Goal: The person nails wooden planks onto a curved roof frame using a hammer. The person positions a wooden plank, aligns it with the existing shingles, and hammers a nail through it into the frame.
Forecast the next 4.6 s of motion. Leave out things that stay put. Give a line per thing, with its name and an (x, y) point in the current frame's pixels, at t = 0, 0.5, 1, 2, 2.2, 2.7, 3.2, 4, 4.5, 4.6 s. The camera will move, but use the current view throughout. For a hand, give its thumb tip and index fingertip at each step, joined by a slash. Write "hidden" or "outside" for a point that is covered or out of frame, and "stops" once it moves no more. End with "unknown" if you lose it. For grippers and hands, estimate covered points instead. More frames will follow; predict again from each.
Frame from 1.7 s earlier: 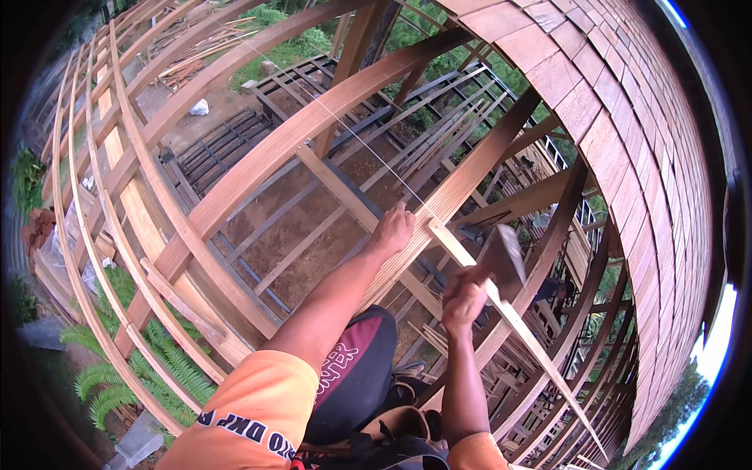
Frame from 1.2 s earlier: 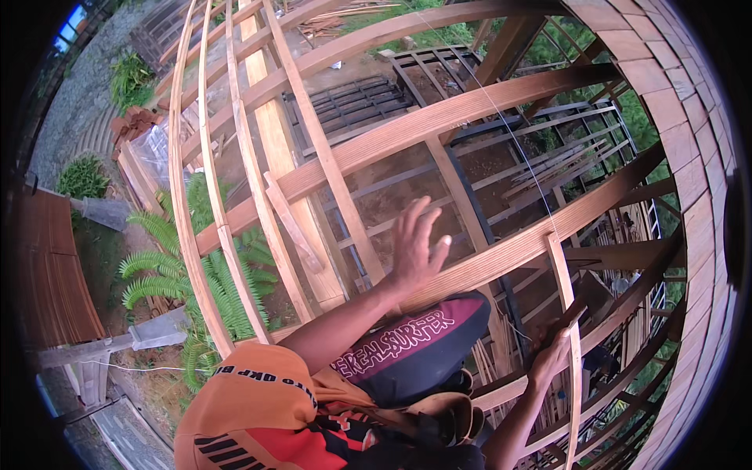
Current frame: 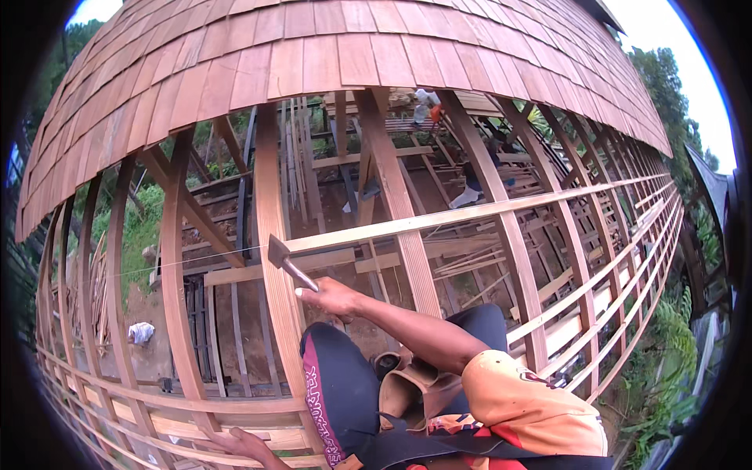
hatchet-style hammer with wooden handle: (298, 275) (469, 283) (563, 349) (511, 245) (471, 294) (445, 297) (450, 294) (461, 293) stops
short pale wooden stick: (229, 444) (469, 302) (548, 347) (455, 195) (411, 93) (404, 38) (439, 38) (451, 72) (449, 23) (444, 11)
left hand: (230, 437)/(198, 432) (431, 354)/(465, 319) (430, 378)/(426, 373) (440, 255)/(430, 242) (379, 139)/(377, 124) (381, 45)/(378, 45) (420, 39)/(416, 42) (454, 106)/(449, 105) (443, 20)/(441, 16) outside
right hand: (299, 293)/(317, 303) (445, 336)/(433, 304) (553, 340)/(544, 347) (485, 275)/(491, 252) (457, 319)/(458, 311) (436, 320)/(435, 320) (442, 315)/(439, 316) (457, 306)/(450, 311) (461, 301)/(447, 305) (461, 301)/(448, 305)

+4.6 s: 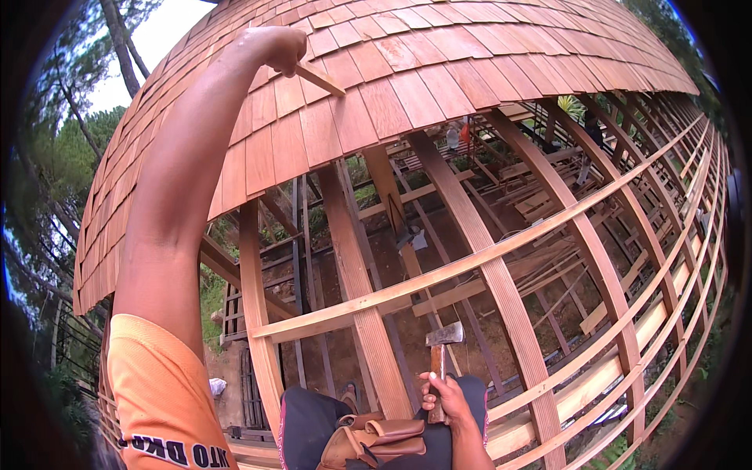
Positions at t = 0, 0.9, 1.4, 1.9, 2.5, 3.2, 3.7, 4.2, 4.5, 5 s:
hatchet-style hammer with wooden handle: (438, 362) (444, 365) (440, 363) (444, 362) (439, 362) (448, 368) (502, 380) (524, 354) (514, 266) (532, 265)
short pale wooden stick: (308, 74) (350, 95) (340, 131) stops
small metal nail: hidden hidden hidden hidden hidden hidden (479, 235) (495, 245) stops
left hand: (285, 73)/(288, 66) (378, 110)/(376, 108) (352, 167)/(344, 150) (351, 468)/(353, 466) outside/(394, 458) (335, 458)/(331, 451) (482, 241)/(476, 237) (493, 252)/(489, 236) stops
right hand: (433, 374)/(424, 376) (440, 377)/(432, 379) (438, 373)/(428, 375) (445, 370)/(431, 374) (437, 368)/(427, 376) (440, 384)/(431, 381) (482, 405)/(484, 389) (509, 375)/(518, 361) (512, 293)/(521, 275) (517, 284)/(528, 268)

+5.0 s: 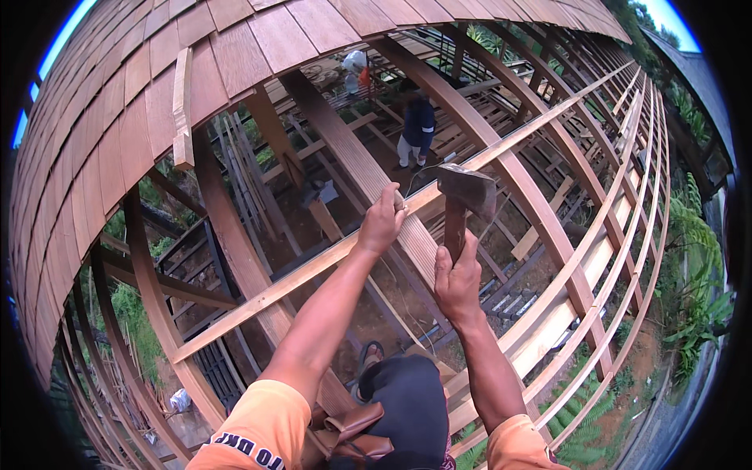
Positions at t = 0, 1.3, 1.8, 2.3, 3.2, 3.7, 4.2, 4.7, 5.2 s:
hatchet-style hammer with wooden handle: (456, 223) (417, 260) (419, 262) (422, 256) (433, 227) (440, 226) (438, 213) (455, 213) (472, 211)
left hand: (406, 210)/(398, 185) (381, 242)/(355, 187) unknown
right hand: (439, 249)/(451, 228) (413, 274)/(409, 273) (414, 276)/(408, 273) (416, 270)/(412, 268) (433, 251)/(441, 237) (435, 253)/(446, 235) (440, 244)/(448, 225) (442, 246)/(455, 228) (450, 244)/(460, 229)

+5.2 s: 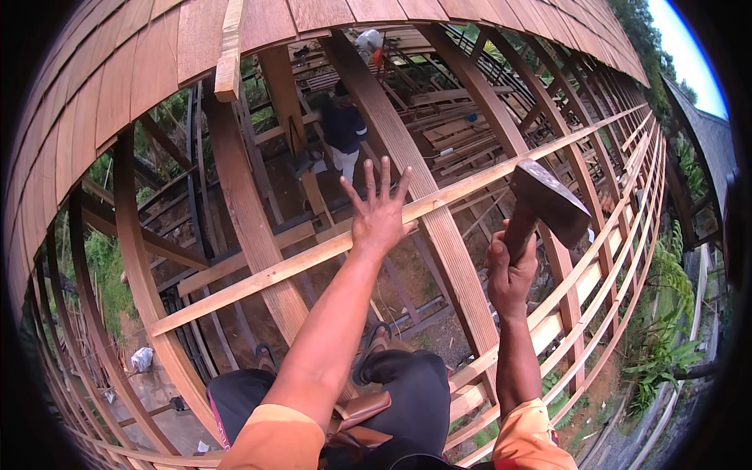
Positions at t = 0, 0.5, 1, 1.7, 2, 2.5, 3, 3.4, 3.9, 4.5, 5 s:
hatchet-style hammer with wooden handle: (526, 219) (556, 226) (584, 220) (591, 302) (595, 209) (573, 215) (495, 289) hidden hidden hidden hidden
right hand: (502, 246)/(509, 234) (526, 252)/(533, 226) (547, 245)/(555, 217) (530, 273)/(543, 253) (560, 242)/(565, 211) (535, 238)/(539, 228) (473, 304)/(473, 309) (397, 321)/(402, 333) (386, 305)/(394, 306) (391, 308)/(398, 304) (375, 314)/(392, 295)

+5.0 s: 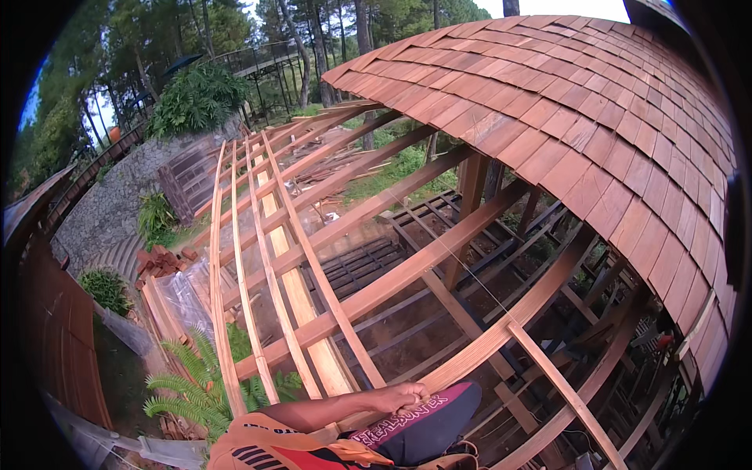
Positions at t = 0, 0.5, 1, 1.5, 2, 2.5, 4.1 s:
hatchet-style hammer with wooden handle: hidden (557, 445) (549, 446) (542, 437) (535, 430) (536, 415) hidden
left hand: (416, 402)/(422, 404) (401, 362)/(401, 361) (390, 384)/(391, 383) (386, 375)/(384, 372) (392, 366)/(393, 364) (419, 384)/(417, 381) (400, 365)/(388, 361)
right hand: (542, 466)/(546, 469) (537, 448)/(542, 446) (528, 453)/(530, 453) (515, 443)/(527, 446) (510, 433)/(522, 441) (508, 423)/(521, 426) unknown

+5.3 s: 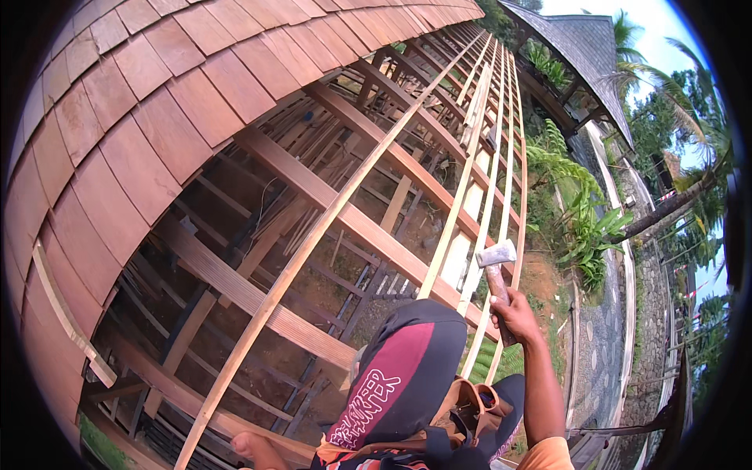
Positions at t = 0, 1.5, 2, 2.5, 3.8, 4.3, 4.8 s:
hatchet-style hammer with wooden handle: (497, 282) (361, 232) (366, 233) (373, 216) (361, 218) (365, 238) (357, 235)
left hand: (230, 444)/(240, 445) (242, 437)/(244, 440) (329, 202)/(326, 201) (333, 204)/(331, 202) (337, 208)/(337, 205) (330, 238)/(305, 189) (323, 232)/(309, 188)
right hand: (492, 299)/(494, 298) (360, 236)/(367, 244) (370, 243)/(368, 245) (377, 235)/(378, 218) (368, 236)/(370, 220) (368, 250)/(363, 249) (360, 248)/(355, 246)

